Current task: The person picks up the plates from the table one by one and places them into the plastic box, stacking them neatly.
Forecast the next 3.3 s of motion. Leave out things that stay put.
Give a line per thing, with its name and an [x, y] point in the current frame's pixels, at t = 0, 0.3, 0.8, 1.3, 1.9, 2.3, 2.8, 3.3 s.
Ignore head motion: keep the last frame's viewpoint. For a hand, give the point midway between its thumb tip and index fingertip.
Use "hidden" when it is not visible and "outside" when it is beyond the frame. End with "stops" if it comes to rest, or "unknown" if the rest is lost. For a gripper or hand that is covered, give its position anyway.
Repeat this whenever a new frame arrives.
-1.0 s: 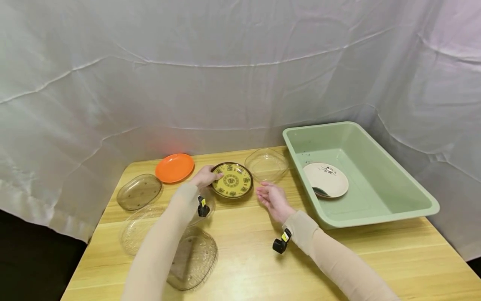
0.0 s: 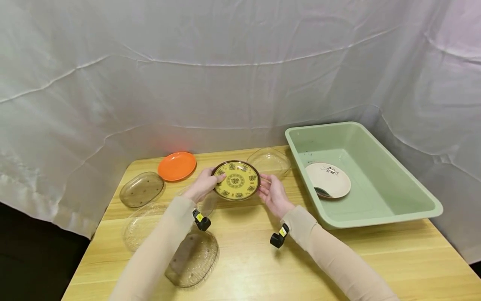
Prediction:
yellow patterned plate with dark rim: [235, 180] [238, 180] [241, 182] [245, 184] [246, 186] [246, 185] [246, 183] hidden

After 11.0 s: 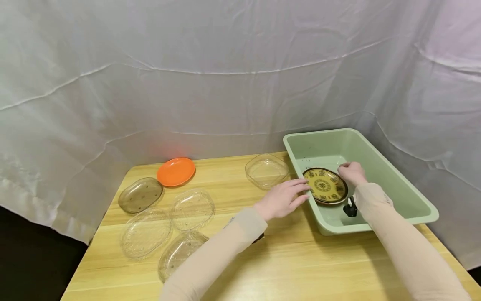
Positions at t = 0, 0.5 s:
left hand: [310, 191] [278, 177]

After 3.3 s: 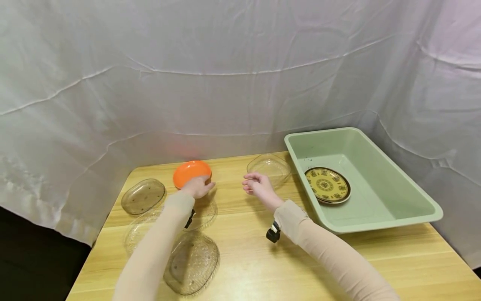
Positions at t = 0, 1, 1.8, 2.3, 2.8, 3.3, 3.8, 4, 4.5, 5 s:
orange plastic plate: [192, 175] [227, 183] [227, 183] [227, 183] [229, 184] [231, 186] [230, 185] [230, 184] [226, 185] [226, 180]
left hand: [214, 179] [231, 186] [216, 176] [220, 179] [221, 182] [223, 182] [221, 179] [219, 178] [214, 176] [215, 171]
right hand: [246, 179] [251, 182] [249, 186] [251, 185] [254, 184] [255, 184] [257, 184] [258, 185] [260, 183] [262, 181]

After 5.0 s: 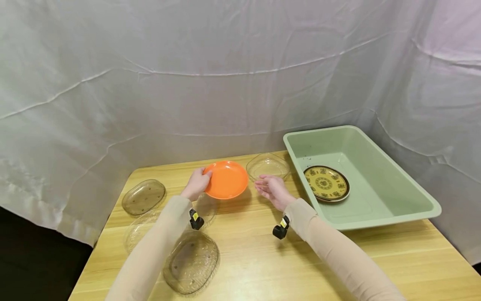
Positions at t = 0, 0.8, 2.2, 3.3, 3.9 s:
orange plastic plate: [225, 180] [237, 182] [246, 186] [247, 184] [256, 172]
left hand: [214, 171] [226, 173] [234, 177] [232, 173] [231, 163]
right hand: [261, 180] [263, 173] [257, 181] [259, 180] [268, 170]

